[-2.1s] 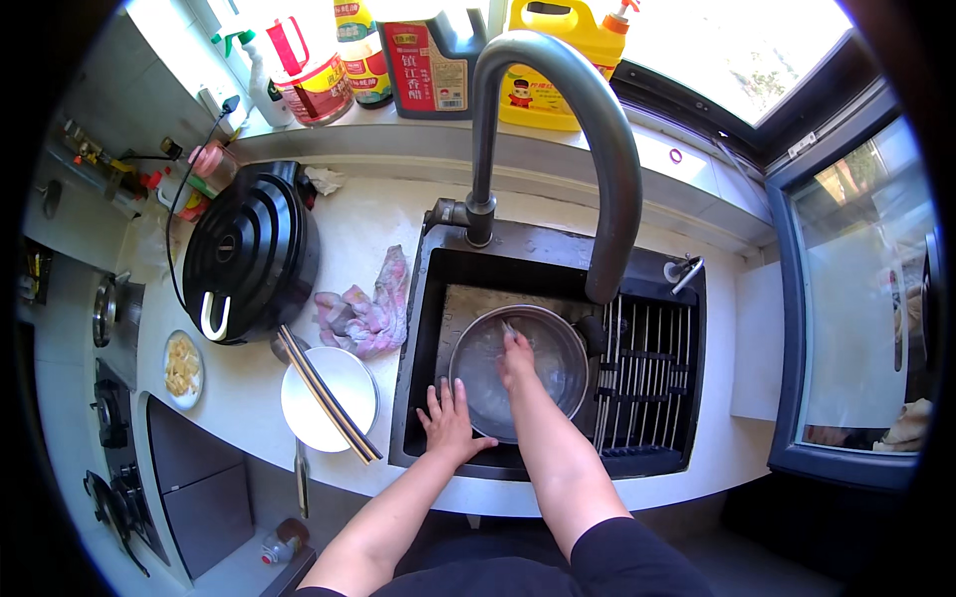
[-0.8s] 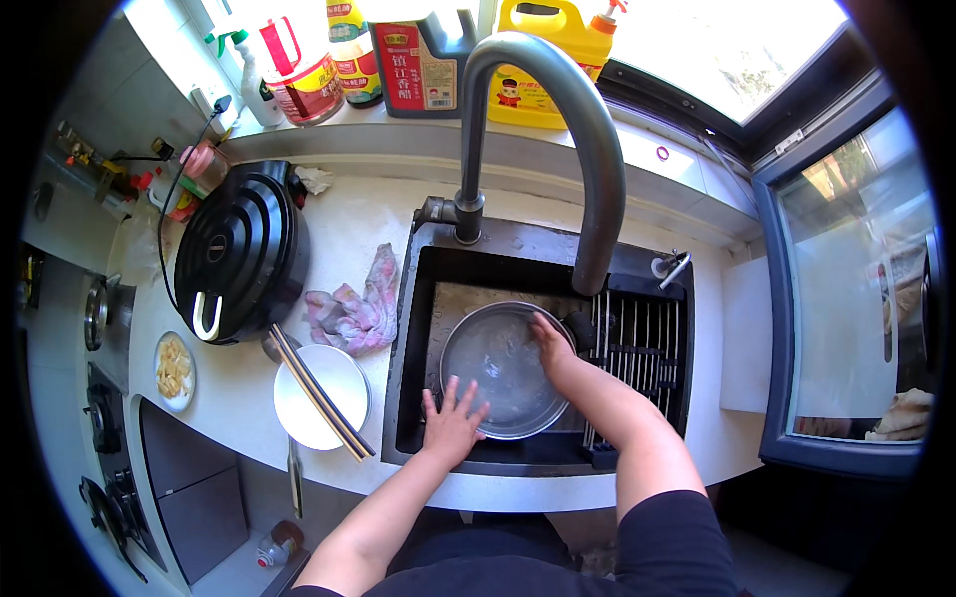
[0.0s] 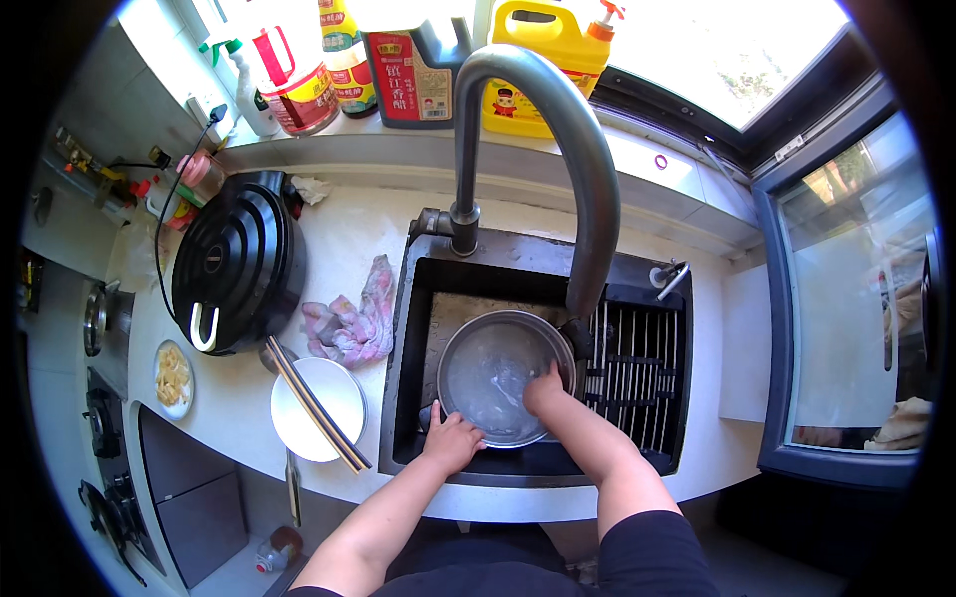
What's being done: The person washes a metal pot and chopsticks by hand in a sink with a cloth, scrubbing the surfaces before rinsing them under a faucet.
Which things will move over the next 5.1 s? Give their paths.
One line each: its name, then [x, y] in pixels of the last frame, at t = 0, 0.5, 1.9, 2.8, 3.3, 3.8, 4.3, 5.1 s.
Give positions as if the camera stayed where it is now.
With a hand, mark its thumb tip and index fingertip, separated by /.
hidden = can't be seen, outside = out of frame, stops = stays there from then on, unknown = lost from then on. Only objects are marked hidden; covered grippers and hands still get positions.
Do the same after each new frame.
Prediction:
small gray dishcloth: [529, 385] [475, 354] [493, 330] [477, 336] [455, 353] [477, 393] [447, 370] [562, 373]
left hand: [483, 446]/[480, 434] [481, 447]/[477, 438] [482, 445]/[482, 438] [483, 446]/[480, 441] [482, 444]/[482, 441] [473, 440]/[475, 428] [474, 444]/[449, 403] [478, 441]/[455, 415]
right hand: [533, 398]/[533, 390] [473, 343]/[473, 335] [506, 355]/[493, 336] [485, 326]/[484, 323] [462, 346]/[460, 339] [481, 385]/[482, 381] [446, 369]/[449, 361] [560, 408]/[566, 403]

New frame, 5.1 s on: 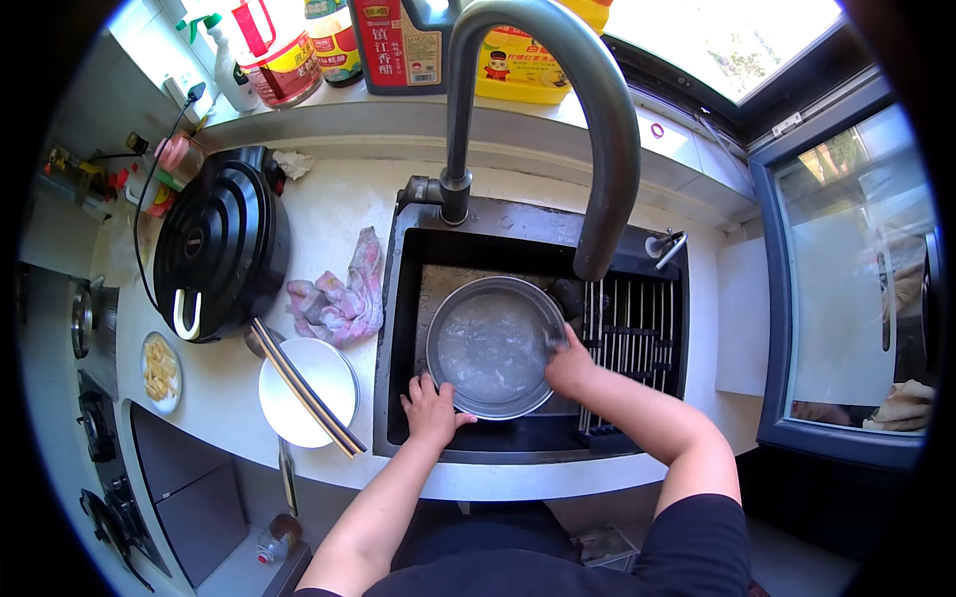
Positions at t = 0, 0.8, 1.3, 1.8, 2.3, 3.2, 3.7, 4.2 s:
small gray dishcloth: [556, 345] [497, 405] [553, 314] [556, 363] [554, 374] [453, 335] [448, 342] [530, 326]
right hand: [556, 381]/[561, 375] [512, 411]/[508, 408] [548, 357]/[549, 348] [552, 374]/[557, 373] [551, 389]/[551, 387] [453, 330]/[449, 323] [455, 330]/[442, 342] [535, 363]/[530, 348]

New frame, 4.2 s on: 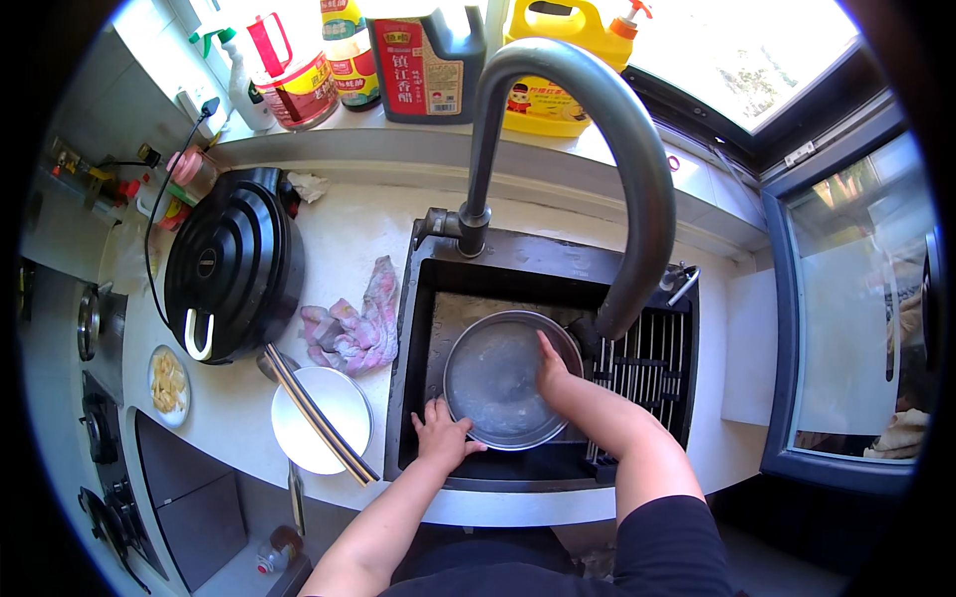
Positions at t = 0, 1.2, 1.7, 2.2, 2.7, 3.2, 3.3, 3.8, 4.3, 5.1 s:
small gray dishcloth: [541, 355] [483, 402] [534, 385] [518, 370] [470, 381] [539, 407] [505, 424] [484, 341] [494, 429] [460, 375]
right hand: [544, 392]/[540, 377] [479, 416]/[479, 408] [530, 404]/[531, 394] [512, 383]/[514, 371] [465, 390]/[465, 374] [535, 426]/[538, 411] [503, 435]/[506, 427] [499, 326]/[488, 328] [489, 430]/[502, 429] [449, 383]/[453, 374]

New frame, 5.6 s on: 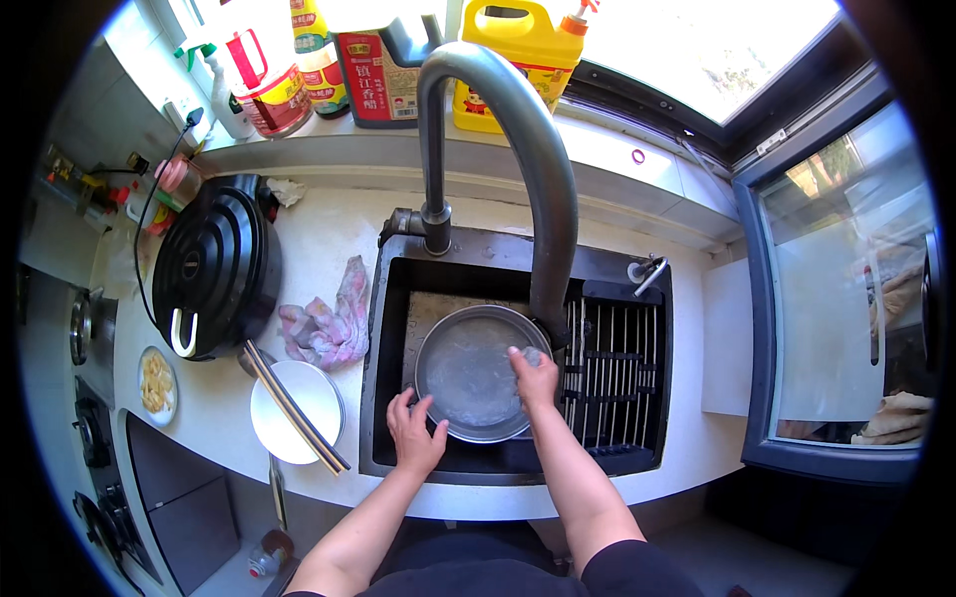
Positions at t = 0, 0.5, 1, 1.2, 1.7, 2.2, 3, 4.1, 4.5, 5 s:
steel pot with black handles: [484, 373] [485, 374] [477, 373] [482, 376] [510, 395] [533, 420] [544, 445] [484, 342] [488, 363] [502, 420]
small gray dishcloth: [530, 358] [540, 361] [550, 338] [556, 336] [592, 342] [618, 359] [620, 364] [573, 413] [585, 405] [596, 409]
left hand: [444, 426]/[429, 401] [428, 408]/[408, 409] [417, 403]/[408, 404] [419, 404]/[408, 406] [435, 401]/[425, 400] [459, 417]/[461, 422] [486, 443]/[483, 456] [403, 259]/[390, 236] [402, 303]/[395, 287] [426, 435]/[410, 407]
right hand: [512, 352]/[519, 357] [540, 352]/[553, 343] [551, 318]/[547, 319] [560, 313]/[557, 313] [600, 317]/[596, 316] [626, 330]/[622, 330] [638, 329]/[633, 326] [594, 388]/[590, 381] [599, 381]/[594, 378] [604, 381]/[598, 381]

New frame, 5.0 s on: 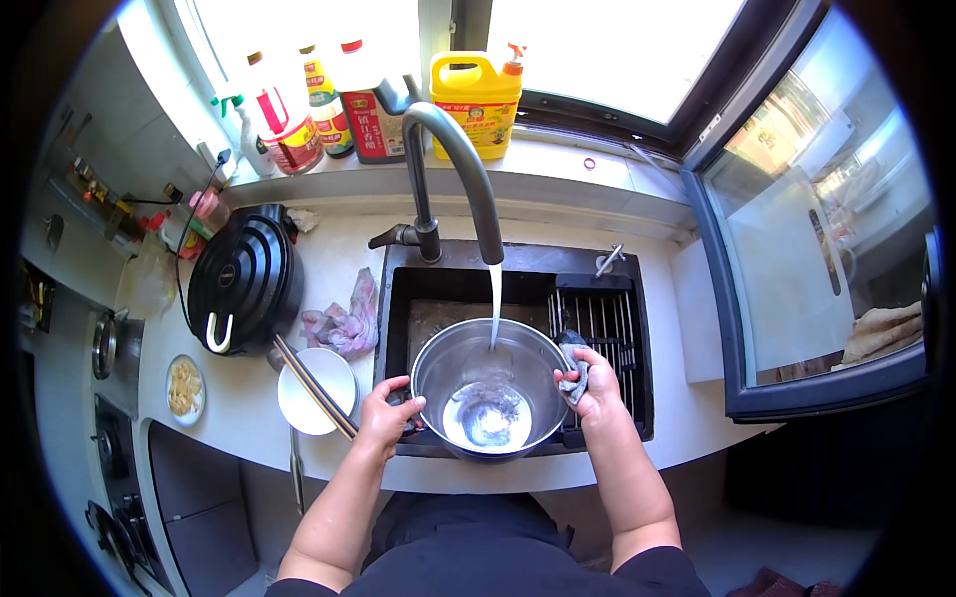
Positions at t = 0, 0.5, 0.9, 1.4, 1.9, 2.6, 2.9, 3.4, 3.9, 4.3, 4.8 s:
small gray dishcloth: [574, 376] [540, 371] [471, 384] [460, 389] [461, 392] [458, 393] [490, 358] [500, 436] [468, 370] [499, 426] [476, 386]
left hand: [426, 402]/[412, 382] [431, 409]/[417, 382] [434, 409]/[423, 383] [435, 416]/[424, 389] [435, 418]/[424, 390] [434, 424]/[422, 395] stops
right hand: [577, 350]/[572, 352] [523, 385]/[559, 341] [489, 394]/[477, 375] [459, 377]/[465, 373] [451, 393]/[444, 387] [450, 389]/[443, 386] [501, 347]/[496, 336] [509, 451]/[513, 448] [493, 402]/[472, 388] [520, 442]/[515, 443] [501, 404]/[489, 390]

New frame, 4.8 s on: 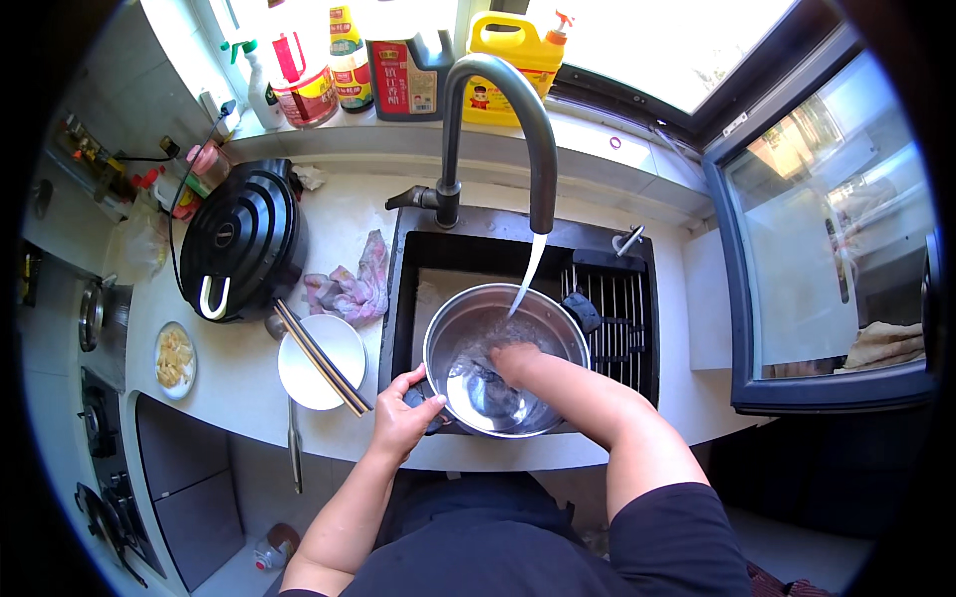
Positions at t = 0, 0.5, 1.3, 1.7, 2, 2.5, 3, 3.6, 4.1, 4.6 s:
steel pot with black handles: [506, 360] [507, 363] [511, 366] [510, 361] [514, 365] [509, 361] [506, 361] [511, 368] [517, 378] [519, 378]
small gray dishcloth: [485, 360] [443, 361] [511, 290] [427, 331] [489, 287] [444, 389] [545, 411] [513, 429] [527, 325] [502, 445]
left hand: [446, 400]/[430, 368] [442, 405]/[422, 367] [443, 405]/[429, 370] [443, 398]/[431, 365] [444, 402]/[432, 367] [440, 401]/[428, 359] [436, 399]/[426, 364] [437, 413]/[431, 373] stops
right hand: [510, 379]/[497, 364] [443, 373]/[441, 352] [509, 286]/[520, 284] [427, 332]/[433, 318] [479, 289]/[500, 290] [442, 391]/[446, 381] [567, 411]/[553, 406] [541, 434]/[531, 435] [552, 373]/[537, 358] [495, 442]/[486, 445]

